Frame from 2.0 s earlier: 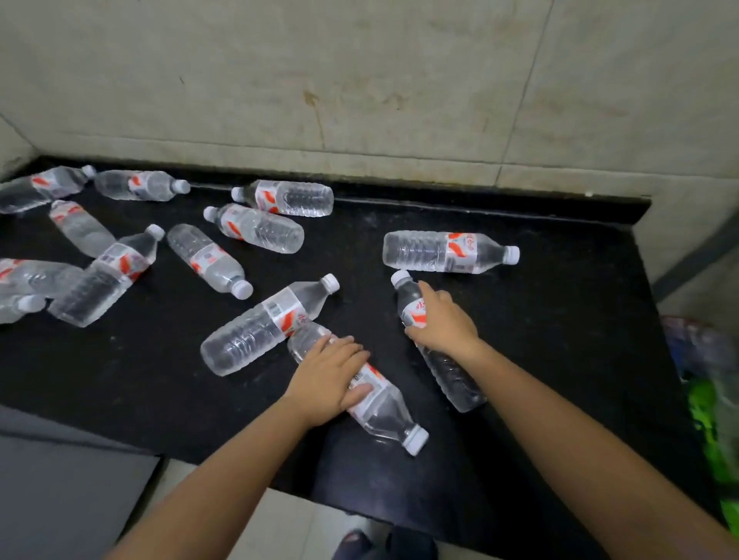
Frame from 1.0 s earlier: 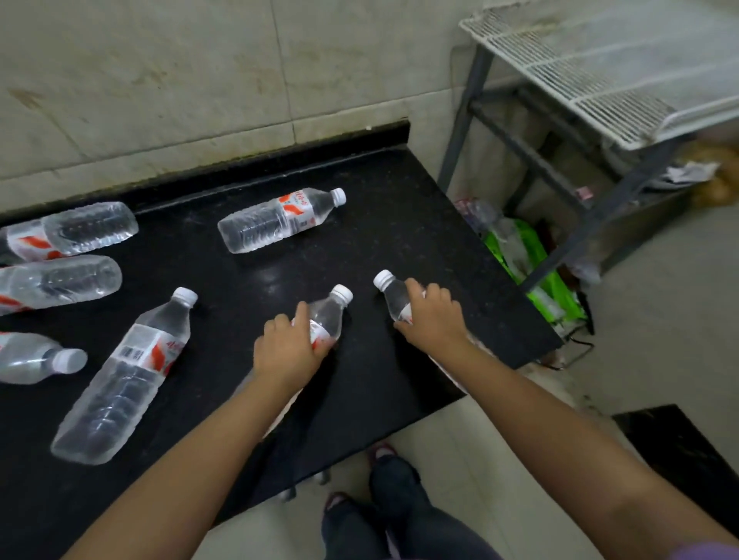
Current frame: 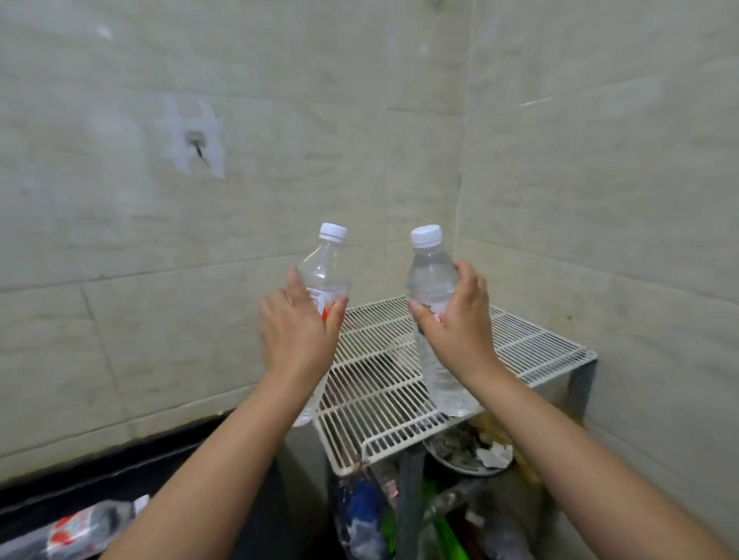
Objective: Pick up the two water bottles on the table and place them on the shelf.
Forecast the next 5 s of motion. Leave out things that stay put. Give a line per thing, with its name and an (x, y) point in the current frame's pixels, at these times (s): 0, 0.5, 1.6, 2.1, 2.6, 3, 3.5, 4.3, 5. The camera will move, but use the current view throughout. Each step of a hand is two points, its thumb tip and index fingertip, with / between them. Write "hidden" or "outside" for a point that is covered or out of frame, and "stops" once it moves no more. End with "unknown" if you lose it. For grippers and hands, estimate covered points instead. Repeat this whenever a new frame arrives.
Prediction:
clear water bottle with red-white label: (316, 326) (322, 282) (329, 287) (337, 281) (336, 283) stops
clear water bottle with red-white label: (440, 323) (401, 275) (379, 278) (379, 277) (363, 276) stops
left hand: (337, 296)/(284, 266) (334, 255)/(295, 249) (338, 234)/(321, 222) (344, 238)/(337, 222) (337, 235)/(333, 222) (340, 236)/(330, 220) (282, 267)/(267, 251) unknown
right hand: (411, 302)/(449, 264) (384, 255)/(409, 234) (368, 231)/(362, 221) (377, 233)/(366, 223) (354, 231)/(350, 221) (352, 231)/(352, 220) (339, 243)/(334, 226) outside outside

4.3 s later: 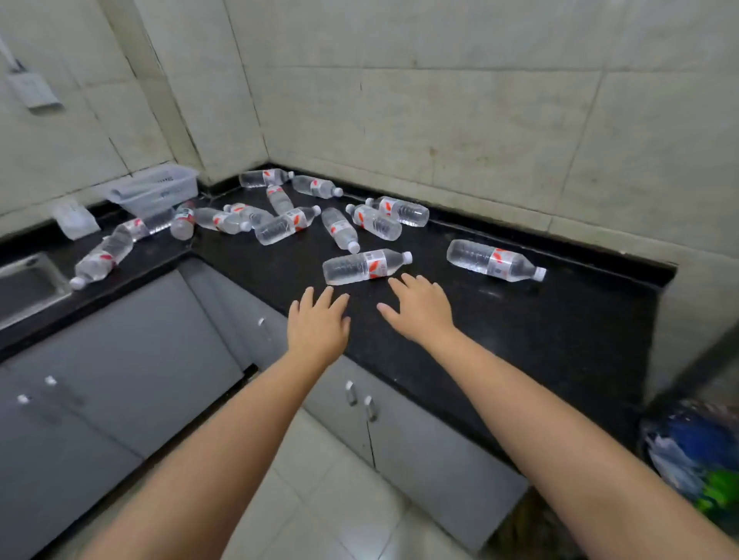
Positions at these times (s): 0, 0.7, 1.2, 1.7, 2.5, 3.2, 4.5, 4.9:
clear water bottle with red-white label: (365, 267) (365, 267) (361, 263) (362, 261) (362, 268) (376, 275) outside outside
clear water bottle with red-white label: (493, 261) (493, 261) (493, 264) (434, 312) (435, 332) (431, 351) hidden outside
left hand: (347, 313)/(344, 288) (375, 267)/(373, 252) (379, 256)/(377, 247) (377, 256)/(375, 246) (379, 275)/(379, 252) (387, 274)/(389, 259) outside outside
right hand: (379, 304)/(391, 278) (444, 260)/(459, 252) (458, 265)/(473, 246) (417, 316)/(408, 300) (435, 295)/(470, 297) (431, 308)/(468, 295) unknown

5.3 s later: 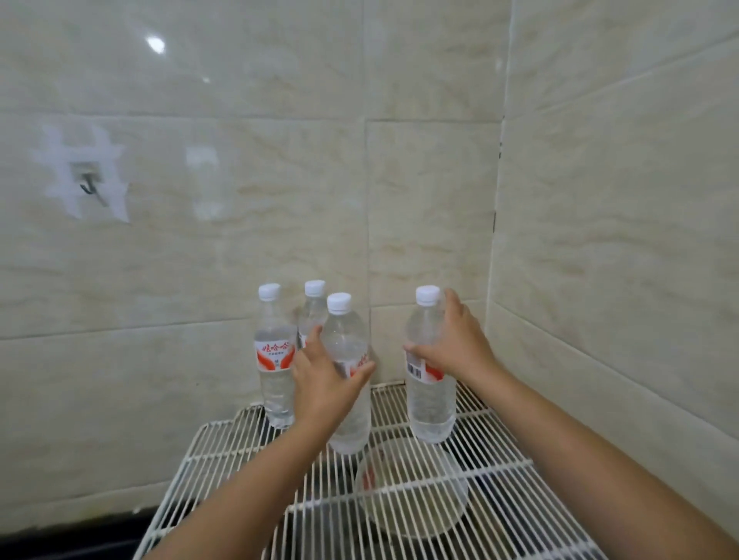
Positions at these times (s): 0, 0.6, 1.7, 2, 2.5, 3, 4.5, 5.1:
clear water bottle with red-white label: (345, 375) (346, 377) (363, 352) (361, 349) stops
clear water bottle with red-white label: (430, 367) (430, 371) (403, 345) (400, 343) stops
left hand: (369, 359)/(316, 320) (360, 308)/(344, 288) (366, 291)/(364, 272) (366, 288)/(363, 269) (357, 299)/(358, 259) (286, 340)/(284, 306) unknown
right hand: (400, 343)/(436, 290) (436, 307)/(415, 287) (400, 291)/(395, 276) (394, 293)/(393, 280) (392, 300)/(390, 261) (354, 323)/(357, 291) unknown

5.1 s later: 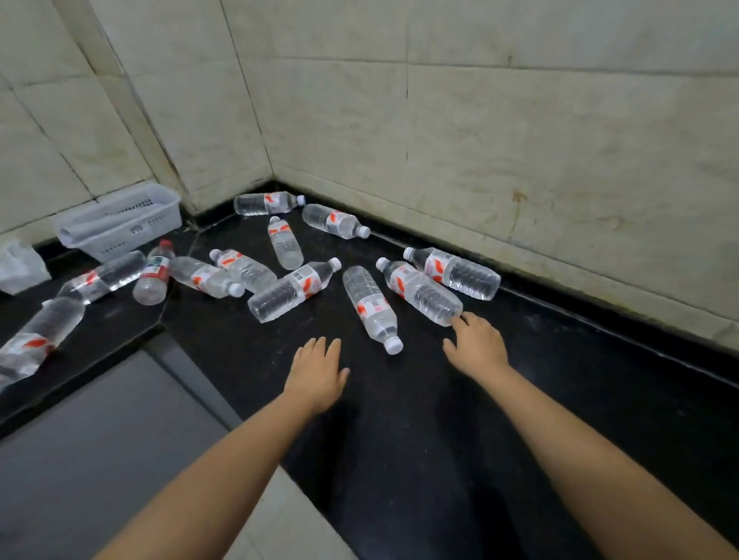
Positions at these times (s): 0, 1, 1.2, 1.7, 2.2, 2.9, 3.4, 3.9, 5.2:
clear water bottle with red-white label: (371, 307) (373, 307) (367, 307) (364, 356) (363, 372) (361, 373) (383, 360) outside hidden
clear water bottle with red-white label: (420, 291) (410, 284) (415, 297) (450, 382) (471, 423) (475, 427) (470, 435) hidden hidden
left hand: (344, 364)/(334, 333) (373, 298)/(376, 300) (369, 305)/(366, 303) (380, 356)/(367, 351) (385, 362)/(370, 351) (388, 396)/(401, 353) (397, 379)/(406, 334) outside unknown
right hand: (445, 340)/(453, 320) (411, 295)/(430, 275) (410, 310)/(434, 290) (441, 399)/(477, 380) (454, 437)/(493, 415) (433, 396)/(470, 367) (449, 406)/(506, 384) unknown

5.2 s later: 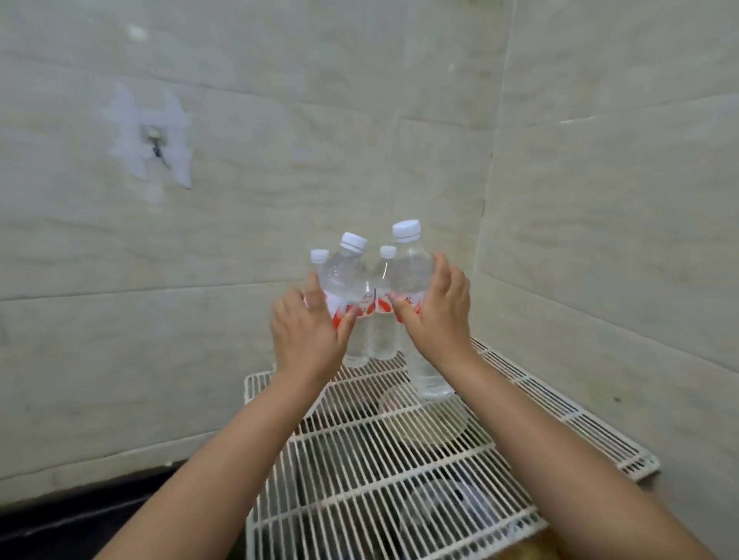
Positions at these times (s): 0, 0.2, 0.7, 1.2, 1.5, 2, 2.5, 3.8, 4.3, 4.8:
clear water bottle with red-white label: (328, 318) (322, 315) (315, 335) (331, 337) (316, 341) (327, 332) (337, 334) (334, 327) (333, 312) (333, 312)
clear water bottle with red-white label: (420, 312) (401, 310) (388, 324) (398, 326) (397, 327) (400, 330) (400, 330) (370, 322) (373, 314) (373, 314)
left hand: (352, 307)/(307, 273) (343, 300)/(298, 277) (338, 316)/(298, 302) (340, 316)/(317, 301) (333, 280)/(313, 286) (333, 289)/(327, 260) (348, 284)/(334, 254) (345, 270)/(322, 248) outside unknown
right hand: (388, 294)/(434, 252) (374, 294)/(414, 259) (374, 311)/(396, 275) (385, 291)/(398, 261) (383, 268)/(381, 256) (391, 270)/(387, 252) (394, 272)/(387, 256) (359, 274)/(352, 250) (83, 377)/(106, 320) unknown

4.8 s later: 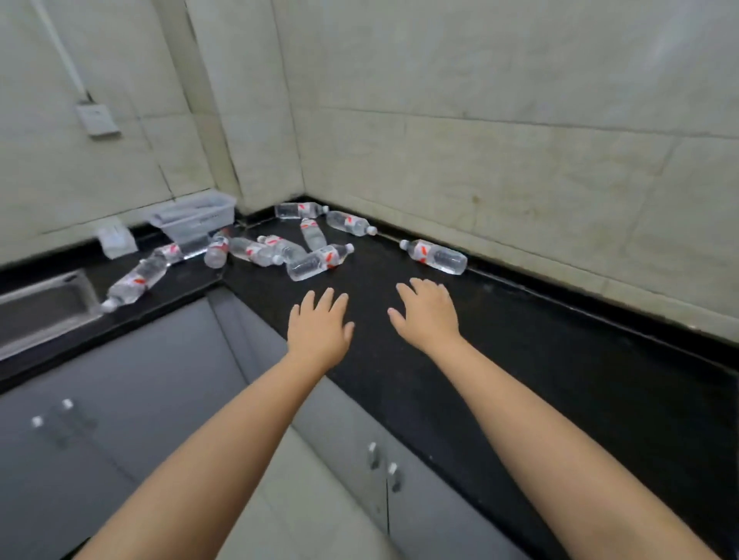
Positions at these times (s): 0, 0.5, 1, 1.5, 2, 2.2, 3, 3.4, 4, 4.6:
clear water bottle with red-white label: (320, 262) (320, 262) (317, 260) (343, 263) (341, 268) (343, 268) (432, 262) (653, 285) outside outside
clear water bottle with red-white label: (435, 256) (435, 256) (435, 256) (435, 256) (431, 261) (405, 278) (458, 328) outside hidden outside
left hand: (350, 319)/(343, 288) (308, 280)/(306, 265) (325, 257)/(326, 249) (349, 248)/(355, 236) (353, 256)/(358, 242) (354, 255)/(360, 242) (430, 266)/(451, 240) (681, 304)/(727, 240) outside unknown
right hand: (389, 307)/(399, 282) (357, 274)/(367, 262) (376, 264)/(389, 255) (402, 252)/(415, 246) (409, 257)/(425, 246) (392, 266)/(413, 260) (436, 282)/(480, 284) outside unknown

